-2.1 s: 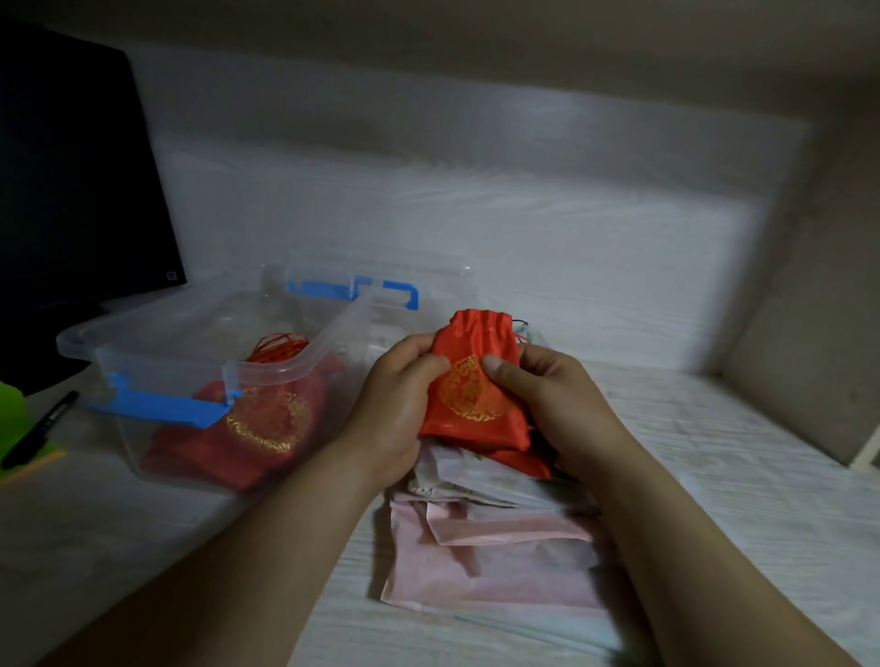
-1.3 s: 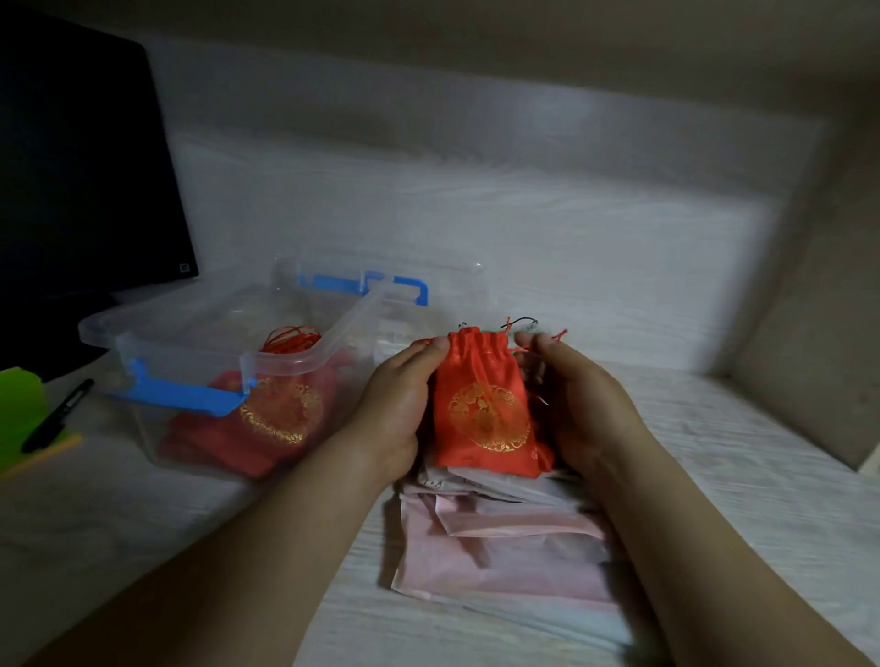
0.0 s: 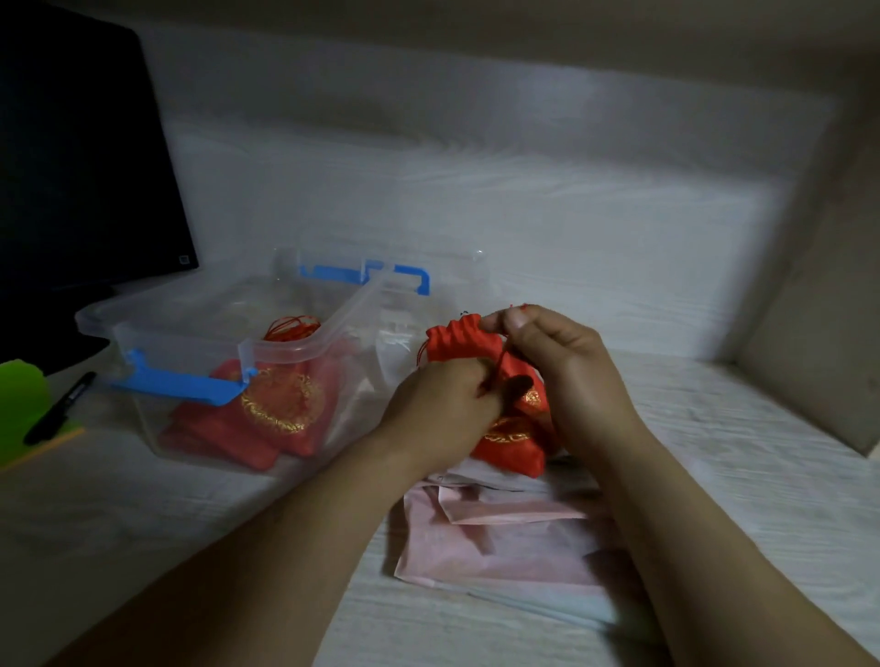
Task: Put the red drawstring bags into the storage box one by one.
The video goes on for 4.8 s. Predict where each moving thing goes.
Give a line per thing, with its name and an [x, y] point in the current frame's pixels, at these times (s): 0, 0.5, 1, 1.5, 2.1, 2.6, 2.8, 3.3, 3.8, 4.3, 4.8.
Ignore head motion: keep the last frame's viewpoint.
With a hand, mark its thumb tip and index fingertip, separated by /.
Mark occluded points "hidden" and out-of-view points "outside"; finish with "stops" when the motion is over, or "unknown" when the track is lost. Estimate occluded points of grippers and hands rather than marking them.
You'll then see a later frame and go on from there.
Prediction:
red drawstring bag with gold emblem: [512, 419] [492, 420] [499, 427] [506, 437] [504, 451] [509, 432] [509, 432] [506, 428] [507, 431] [503, 435] [500, 440]
left hand: [521, 378]/[505, 406] [473, 330]/[491, 381] [477, 334]/[500, 362] [442, 318]/[453, 340] [473, 310]/[500, 327] [496, 350]/[500, 358] [485, 356]/[483, 374] [484, 363]/[486, 384] [492, 376]/[494, 364] [484, 381]/[472, 388] [485, 373]/[486, 378]
right hand: [510, 321]/[486, 330] [476, 382]/[474, 382] [486, 362]/[482, 364] [486, 374]/[486, 380] [472, 391]/[469, 404] [491, 362]/[492, 367] [491, 364]/[493, 367] [492, 364]/[493, 370] [496, 358]/[495, 369] [489, 367]/[491, 374] [495, 359]/[489, 363]

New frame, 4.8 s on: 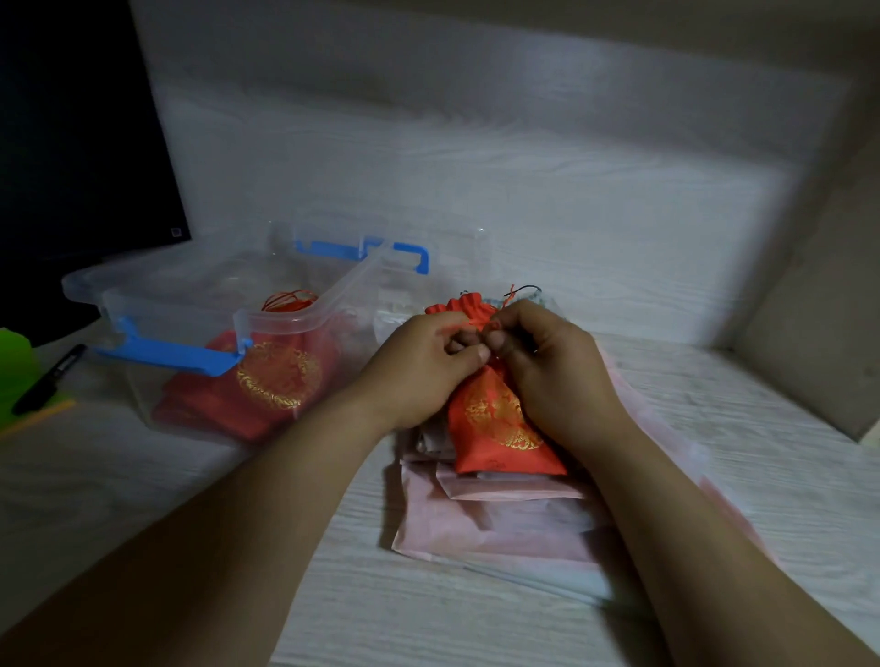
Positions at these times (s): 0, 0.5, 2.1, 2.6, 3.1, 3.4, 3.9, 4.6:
red drawstring bag with gold emblem: [498, 419] [502, 423] [362, 182] [304, 306] stops
left hand: [485, 351]/[486, 356] [483, 338]/[472, 347] [415, 308]/[428, 333] [433, 305]/[439, 326] [470, 374]/[451, 372] [460, 330]/[454, 336] [461, 322]/[470, 333] [448, 320]/[444, 354]
right hand: [496, 337]/[490, 341] [502, 328]/[494, 332] [388, 177]/[380, 195] [445, 246]/[442, 249] [489, 347]/[491, 358] [489, 347]/[500, 358] [505, 330]/[504, 342] [516, 340]/[509, 350]

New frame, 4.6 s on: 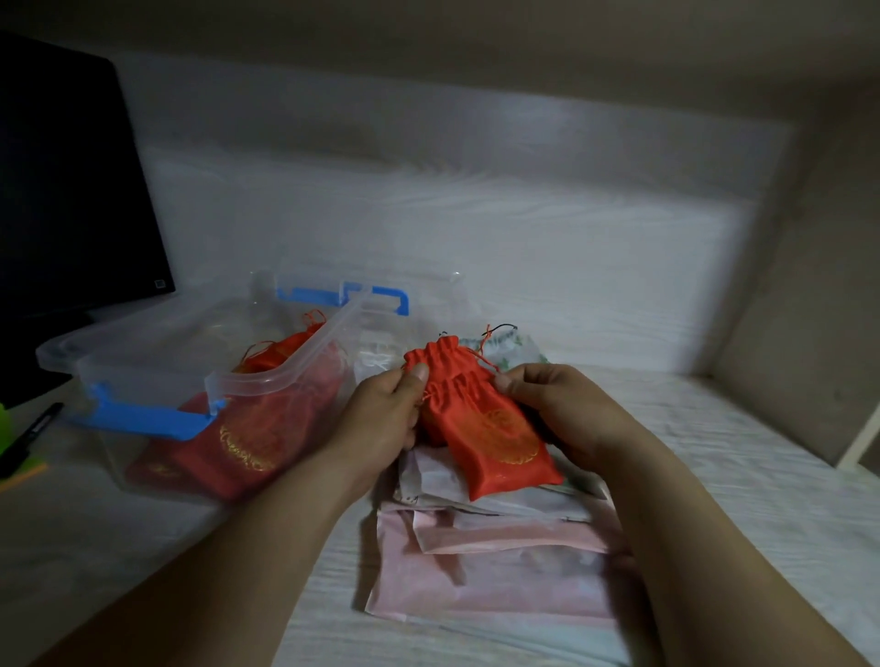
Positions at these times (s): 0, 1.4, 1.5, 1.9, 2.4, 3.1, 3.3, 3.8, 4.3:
red drawstring bag with gold emblem: [491, 437] [493, 433] [492, 437] [498, 433] [466, 444] [468, 475] [476, 459] [467, 476] [465, 485]
left hand: [424, 365]/[420, 399] [406, 349]/[399, 372] [411, 347]/[400, 372] [488, 402]/[483, 416] [432, 345]/[431, 382] [427, 339]/[432, 381] [425, 344]/[430, 379] [408, 345]/[417, 371] [449, 348]/[468, 364]
right hand: [492, 381]/[486, 391] [558, 357]/[558, 341] [535, 368]/[536, 346] [479, 346]/[466, 342] [452, 409]/[451, 415] [446, 393]/[439, 399] [454, 387]/[437, 383] [450, 395]/[446, 400] [437, 409]/[437, 417]

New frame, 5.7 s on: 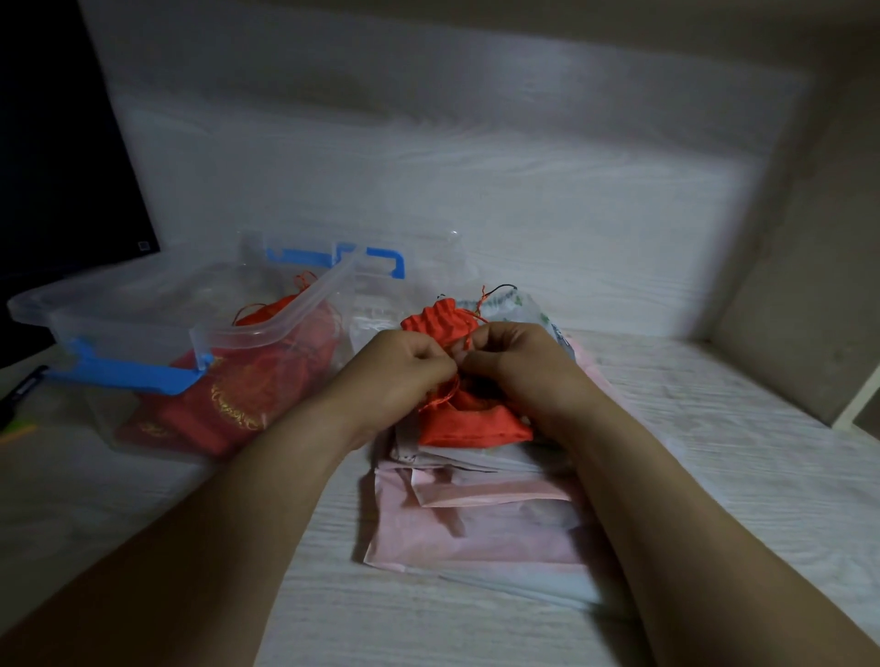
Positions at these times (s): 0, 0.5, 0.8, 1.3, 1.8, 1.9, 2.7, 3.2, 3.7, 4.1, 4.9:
red drawstring bag with gold emblem: [472, 417] [480, 422] [478, 419] [472, 421] [484, 440] [485, 440] [484, 411] [483, 395] [466, 374] [462, 285] [265, 317]
left hand: [446, 370]/[450, 381] [463, 374]/[456, 364] [454, 373]/[446, 375] [447, 370]/[438, 369] [450, 369]/[457, 367] [447, 367]/[457, 364] [444, 339]/[439, 352] [449, 335]/[440, 356] [443, 331]/[445, 340] [396, 315]/[407, 337] [411, 321]/[415, 340]
right hand: [458, 364]/[459, 363] [467, 360]/[464, 360] [463, 359]/[459, 363] [457, 359]/[456, 361] [457, 354]/[453, 355] [455, 354]/[453, 356] [478, 326]/[474, 329] [494, 314]/[486, 330] [463, 314]/[466, 344] [468, 273]/[468, 290] [383, 257]/[380, 287]

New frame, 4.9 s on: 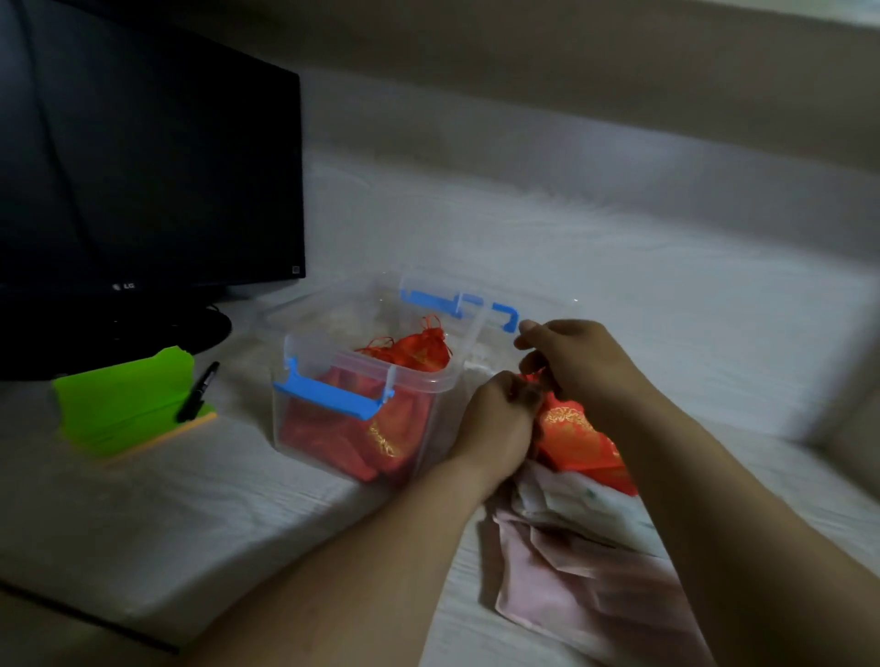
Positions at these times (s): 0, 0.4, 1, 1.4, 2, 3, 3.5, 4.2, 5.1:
red drawstring bag with gold emblem: [567, 428] [571, 419] [595, 414] [602, 426] [607, 469] [627, 461] [637, 487] [600, 470] [598, 471]
left hand: [540, 383]/[540, 401] [541, 413]/[523, 401] [548, 363]/[530, 419] [558, 397]/[573, 388] [564, 379]/[580, 399] [506, 363]/[523, 394] [623, 424]/[589, 448] [565, 378]/[560, 419] [578, 391]/[586, 408]
right hand: [527, 322]/[517, 347] [613, 390]/[612, 412] [597, 408]/[587, 400] [604, 394]/[572, 395] [607, 398]/[594, 400] [683, 403]/[694, 415] [633, 369]/[609, 385] [600, 414]/[593, 432] [593, 409]/[573, 406]

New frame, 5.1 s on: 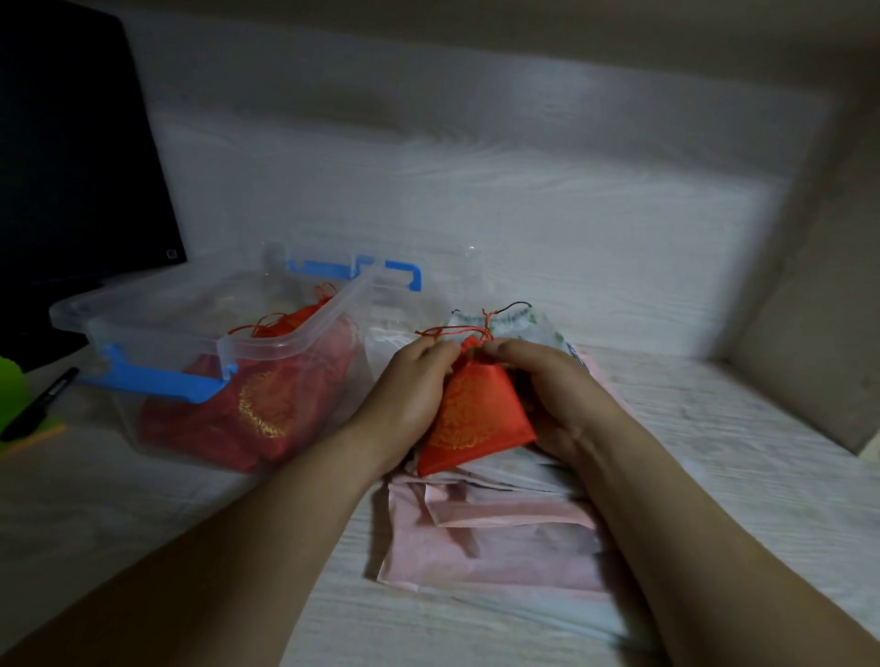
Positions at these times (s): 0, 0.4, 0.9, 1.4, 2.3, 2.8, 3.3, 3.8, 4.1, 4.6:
red drawstring bag with gold emblem: [473, 414] [475, 430] [442, 459] [440, 447] [449, 438] [444, 443] [452, 429] [455, 427] [454, 433] [453, 438]
left hand: [464, 337]/[478, 354] [429, 319]/[456, 339] [437, 296]/[477, 293] [479, 328]/[498, 311] [474, 373]/[462, 384] [459, 349]/[450, 369] [465, 378]/[462, 386] [466, 384]/[469, 391] [475, 386]/[471, 379] [464, 384]/[451, 385]
right hand: [482, 353]/[463, 353] [476, 373]/[469, 375] [446, 388]/[449, 409] [468, 367]/[473, 390] [475, 369]/[475, 374] [472, 376]/[480, 376] [474, 369]/[479, 378] [476, 373]/[483, 374] [480, 377]/[476, 372] [473, 373]/[471, 371]

